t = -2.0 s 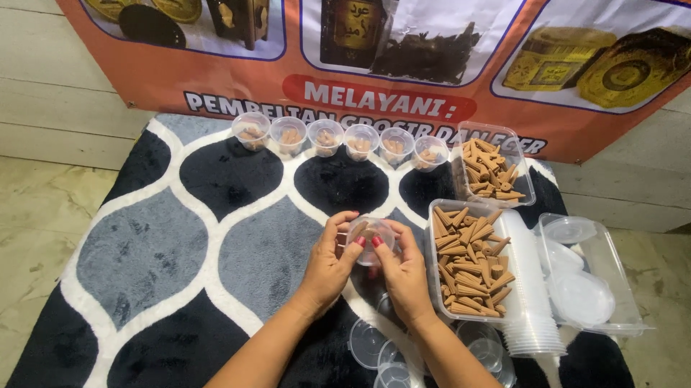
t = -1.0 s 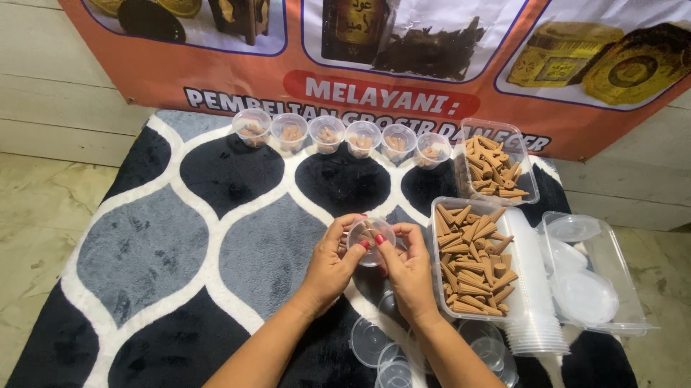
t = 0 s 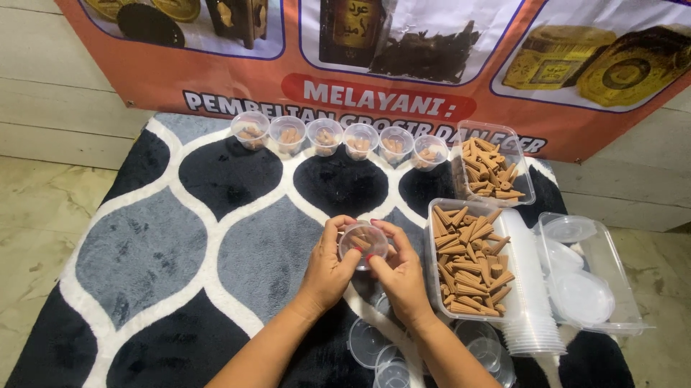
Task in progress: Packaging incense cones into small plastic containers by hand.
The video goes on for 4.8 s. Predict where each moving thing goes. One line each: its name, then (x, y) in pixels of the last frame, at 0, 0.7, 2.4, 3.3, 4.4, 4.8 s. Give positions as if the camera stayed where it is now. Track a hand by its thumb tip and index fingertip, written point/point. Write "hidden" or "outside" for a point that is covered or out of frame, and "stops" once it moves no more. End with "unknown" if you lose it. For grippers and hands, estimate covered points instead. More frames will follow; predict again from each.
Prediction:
small clear lidded cup of incense cones: (363, 245) (375, 241) (373, 239) (379, 238) (366, 231) (366, 230)
left hand: (354, 251)/(356, 227) (362, 250)/(356, 231) (475, 313)/(481, 267) (357, 246)/(360, 220) (355, 234)/(355, 215) (357, 241)/(356, 215)
right hand: (370, 259)/(370, 226) (383, 237)/(386, 233) (382, 242)/(379, 220) (384, 236)/(386, 226) (371, 242)/(385, 227) (375, 234)/(382, 220)

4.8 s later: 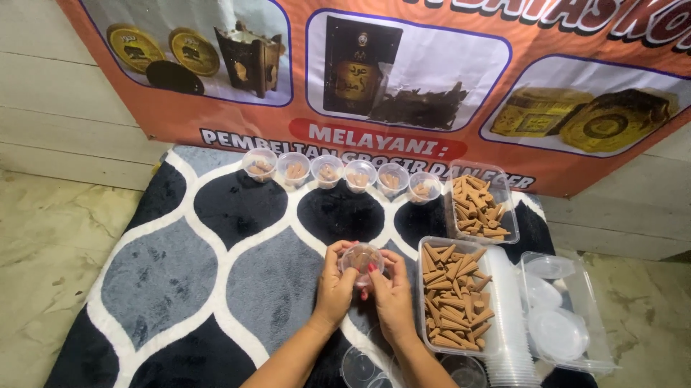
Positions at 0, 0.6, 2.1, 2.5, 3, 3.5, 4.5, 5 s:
right hand: (370, 268)/(376, 255) (373, 270)/(376, 254) (384, 265)/(387, 258) (385, 266)/(387, 259) (383, 271)/(387, 265) (378, 272)/(386, 256) (372, 274)/(385, 260) (370, 273)/(380, 259)

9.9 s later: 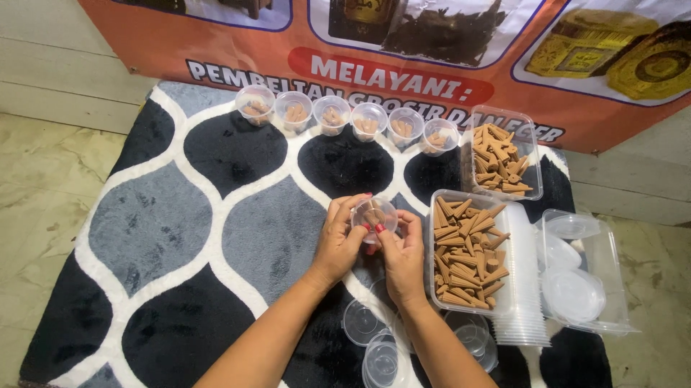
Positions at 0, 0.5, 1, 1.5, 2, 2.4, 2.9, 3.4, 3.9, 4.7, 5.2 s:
left hand: (363, 230)/(369, 198) (361, 226)/(372, 200) (362, 227)/(362, 205) (365, 228)/(361, 206) (367, 230)/(359, 209) (367, 230)/(369, 207) (369, 230)/(361, 209) (365, 231)/(373, 205) (363, 227)/(360, 209) stops

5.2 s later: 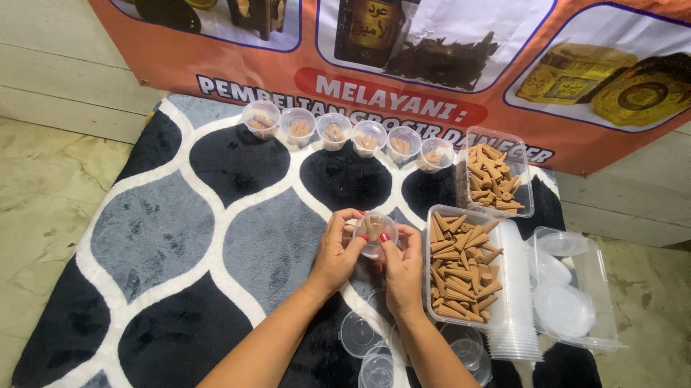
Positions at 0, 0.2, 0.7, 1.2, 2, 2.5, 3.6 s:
small clear lidded cup of incense cones: (376, 234) (375, 232) (378, 230) (377, 232) (378, 232) (375, 237) (383, 220)
left hand: (363, 238)/(360, 218) (364, 239)/(359, 214) (366, 239)/(359, 212) (362, 237)/(363, 220) (366, 240)/(361, 221) (368, 246)/(363, 221) (374, 222)/(365, 209)
right hand: (387, 237)/(392, 230) (388, 236)/(392, 231) (390, 234)/(392, 228) (390, 236)/(391, 232) (388, 235)/(393, 230) (384, 239)/(388, 230) (356, 267)/(367, 254)

